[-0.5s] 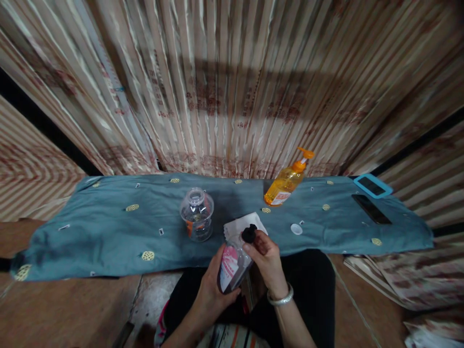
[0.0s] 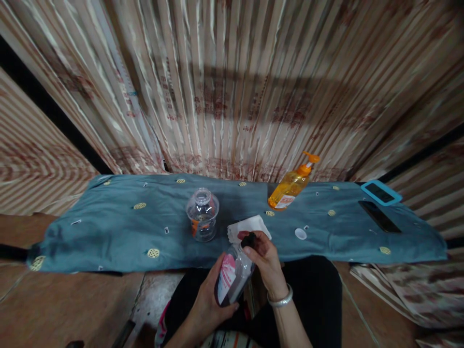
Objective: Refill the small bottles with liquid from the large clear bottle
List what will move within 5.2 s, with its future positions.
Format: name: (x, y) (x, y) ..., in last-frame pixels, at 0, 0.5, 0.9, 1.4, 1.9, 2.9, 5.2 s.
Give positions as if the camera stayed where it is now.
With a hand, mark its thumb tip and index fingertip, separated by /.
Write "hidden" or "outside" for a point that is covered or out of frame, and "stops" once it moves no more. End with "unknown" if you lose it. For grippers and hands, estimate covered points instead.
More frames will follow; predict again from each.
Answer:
small clear bottle with pink label: (233, 275) (228, 277) (228, 275) (227, 272) (230, 273) (232, 271) (259, 221)
black bottle cap: (248, 241) (244, 243) (241, 241) (241, 239) (245, 238) (264, 233) (283, 228)
left hand: (232, 305)/(223, 255) (227, 309)/(219, 257) (227, 307)/(218, 255) (228, 300)/(220, 252) (227, 299)/(221, 254) (223, 296)/(221, 255) (212, 232)/(191, 210)
right hand: (243, 246)/(242, 236) (241, 247)/(237, 240) (240, 244)/(235, 237) (238, 244)/(236, 235) (240, 243)/(238, 236) (259, 236)/(257, 227) (253, 226)/(256, 219)

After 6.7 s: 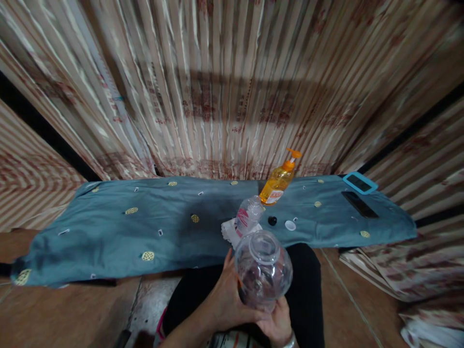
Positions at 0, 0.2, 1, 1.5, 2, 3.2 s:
large clear bottle with silver and orange label: (263, 271) (281, 269) (292, 247) (292, 247) (301, 254) (314, 263)
left hand: (269, 323)/(261, 259) (256, 291)/(243, 237) (256, 229)/(246, 205) stops
right hand: (274, 287)/(257, 283) (295, 287)/(270, 278) (314, 268)/(304, 261) (317, 271)/(308, 264) (331, 296)/(323, 283) (352, 313)/(343, 282)

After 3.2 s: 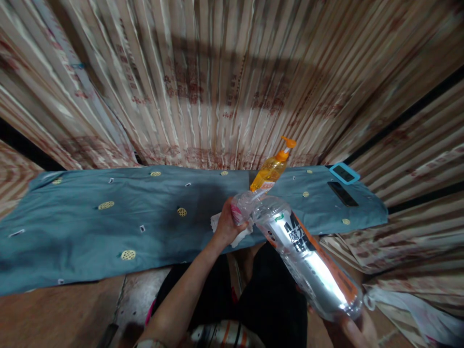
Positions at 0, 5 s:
right hand: (340, 305)/(329, 271) (328, 316)/(340, 281)

